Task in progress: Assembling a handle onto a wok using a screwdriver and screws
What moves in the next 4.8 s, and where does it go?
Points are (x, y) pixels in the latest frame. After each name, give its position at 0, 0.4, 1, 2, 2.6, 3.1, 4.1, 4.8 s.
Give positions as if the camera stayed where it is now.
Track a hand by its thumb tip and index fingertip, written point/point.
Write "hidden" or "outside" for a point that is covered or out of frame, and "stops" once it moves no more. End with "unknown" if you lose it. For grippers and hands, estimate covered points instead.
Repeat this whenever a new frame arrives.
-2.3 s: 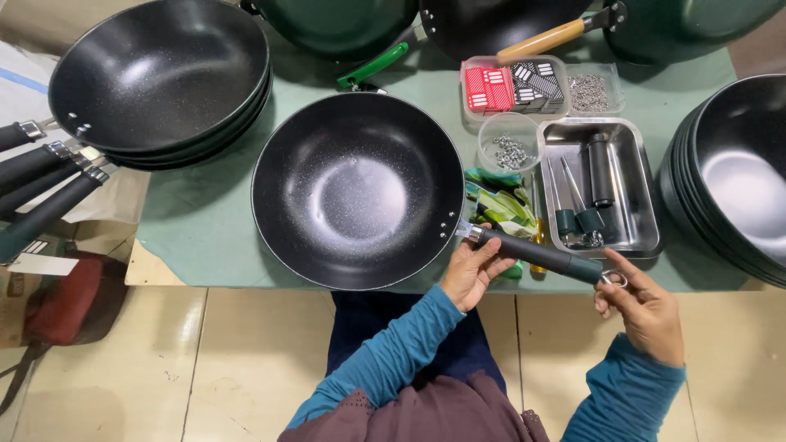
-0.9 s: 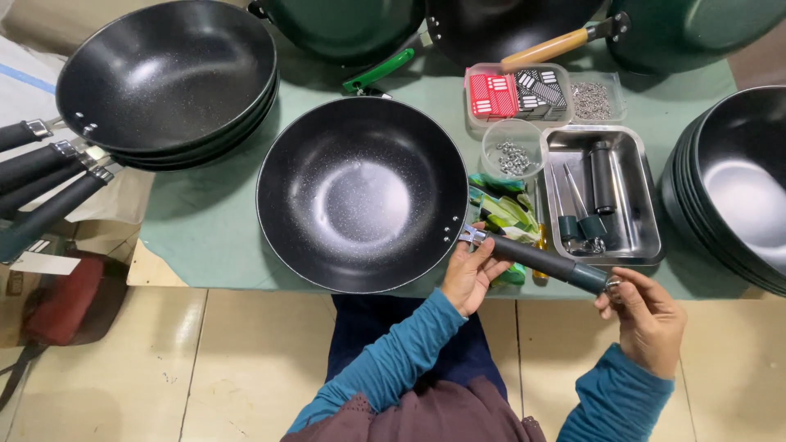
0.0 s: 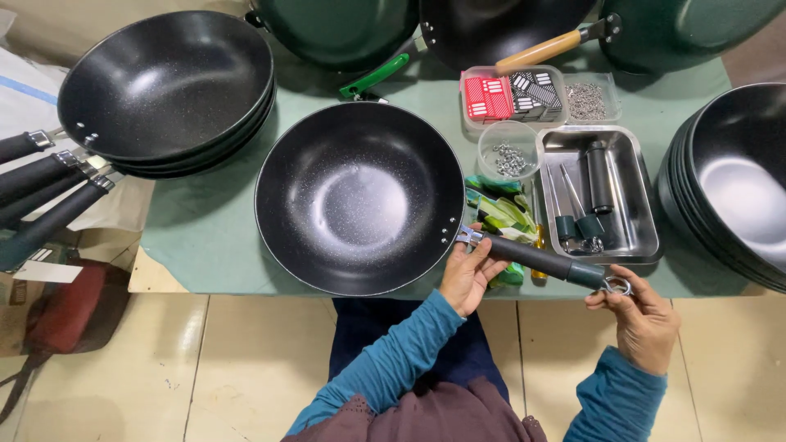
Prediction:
right hand: (608, 293)/(616, 266) (607, 289)/(612, 271) (608, 290)/(615, 272) (604, 291)/(617, 273) (610, 283)/(613, 280) (616, 275)/(623, 261) (607, 285)/(615, 274) (614, 295)/(612, 285)

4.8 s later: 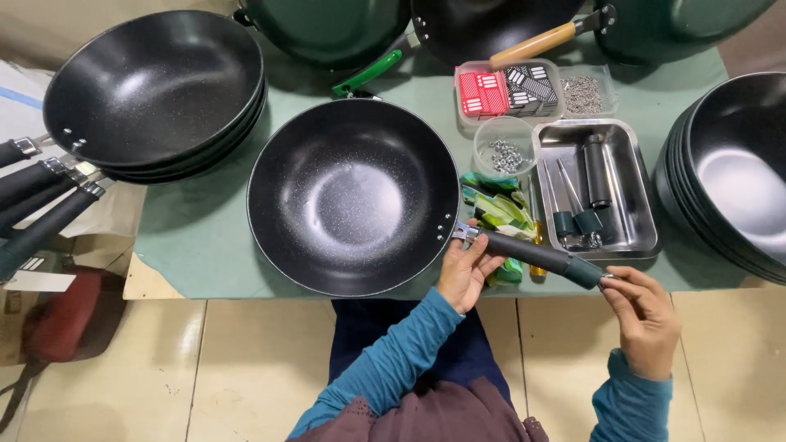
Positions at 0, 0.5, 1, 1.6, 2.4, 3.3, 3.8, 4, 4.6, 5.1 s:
eye bolt with green end cap: (583, 273) (584, 270) (583, 269) (585, 268) (583, 271) (609, 275) (683, 291) (733, 287) (636, 196) (617, 202)
left hand: (483, 239)/(476, 224) (483, 239)/(476, 225) (483, 238)/(475, 224) (482, 239)/(474, 224) (482, 239)/(475, 222) (507, 247)/(509, 232) stops
right hand: (609, 289)/(606, 279) (613, 283)/(612, 271) (605, 281)/(619, 262) (604, 288)/(613, 261) (604, 282)/(611, 274) (613, 288)/(623, 265) (704, 305)/(710, 291) (748, 305)/(760, 293) (629, 202)/(649, 205) (616, 221)/(625, 211)

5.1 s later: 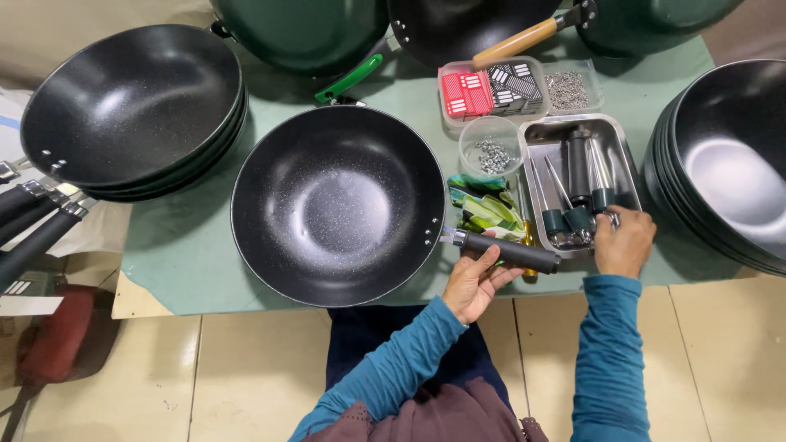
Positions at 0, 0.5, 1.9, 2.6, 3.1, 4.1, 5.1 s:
eye bolt with green end cap: (577, 217) (577, 217) (624, 259) (569, 201) stops
eye bolt with green end cap: (553, 221) (553, 221) (553, 221) (553, 221) (549, 220) (566, 213) (645, 300)
right hand: (603, 217)/(612, 206) (583, 233)/(588, 233) (648, 269)/(652, 269) (580, 213)/(595, 203) (547, 236)/(558, 212) (578, 224)/(585, 214) (681, 304)/(698, 292)

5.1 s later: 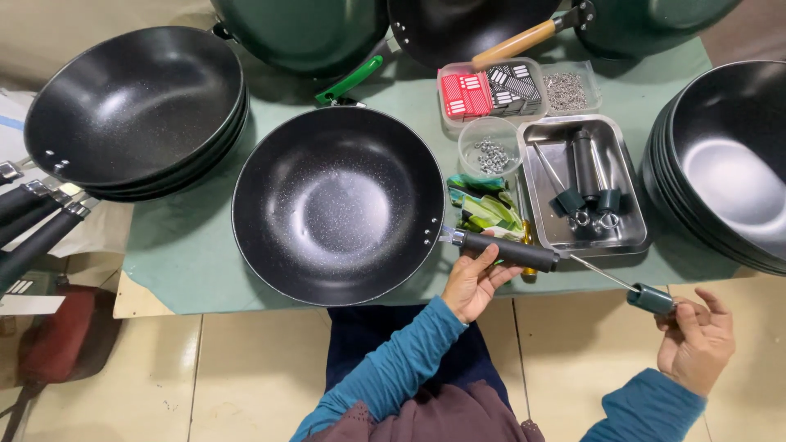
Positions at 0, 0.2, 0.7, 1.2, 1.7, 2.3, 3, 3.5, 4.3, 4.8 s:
eye bolt with green end cap: (647, 298) (644, 304) (633, 290) (595, 281) (575, 274) (573, 273) (567, 268) stops
left hand: (493, 248)/(494, 235) (493, 248)/(493, 235) (494, 249)/(497, 237) (495, 250)/(497, 236) (496, 250)/(499, 239) (495, 249)/(501, 245) (494, 249)/(495, 236) (494, 248)/(498, 242) (457, 231)/(467, 222) (453, 226)/(464, 221)
right hand: (683, 302)/(700, 291) (682, 307)/(699, 295) (673, 291)/(690, 280) (631, 280)/(648, 269) (606, 272)/(616, 261) (604, 272)/(616, 259) (572, 288)/(589, 256) (576, 271)/(581, 253) (572, 283)/(580, 251) (573, 280)/(581, 250)

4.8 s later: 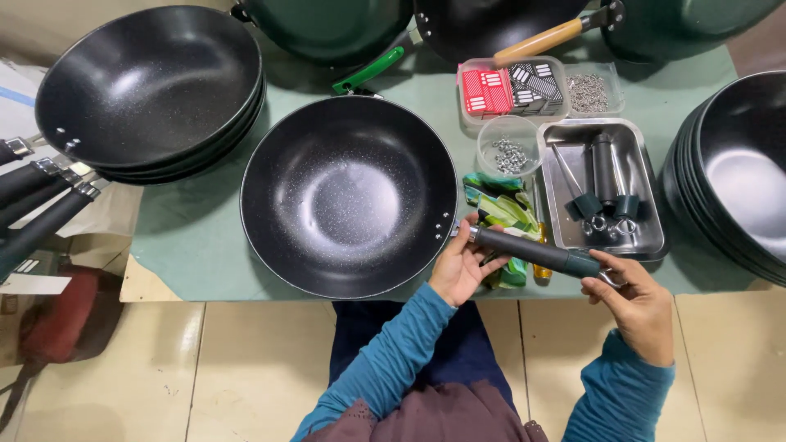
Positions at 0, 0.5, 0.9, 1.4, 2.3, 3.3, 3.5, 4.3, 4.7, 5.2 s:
right hand: (586, 283)/(595, 253) (591, 282)/(597, 250) (599, 286)/(595, 254) (611, 277)/(599, 252) (607, 290)/(602, 253) (605, 290)/(610, 255) (611, 284)/(613, 257) (610, 284)/(610, 253) (613, 268)/(617, 258) (607, 286)/(614, 256)

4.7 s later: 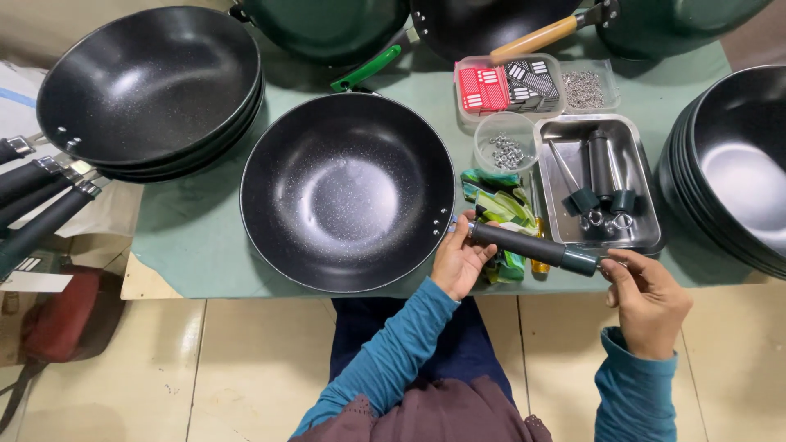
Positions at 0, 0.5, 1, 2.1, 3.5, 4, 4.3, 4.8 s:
right hand: (609, 261)/(612, 252) (603, 280)/(609, 250) (609, 262)/(609, 255) (607, 261)/(605, 253) (591, 262)/(590, 254) (587, 268)/(586, 254) (575, 283)/(589, 239) (584, 273)/(582, 258)

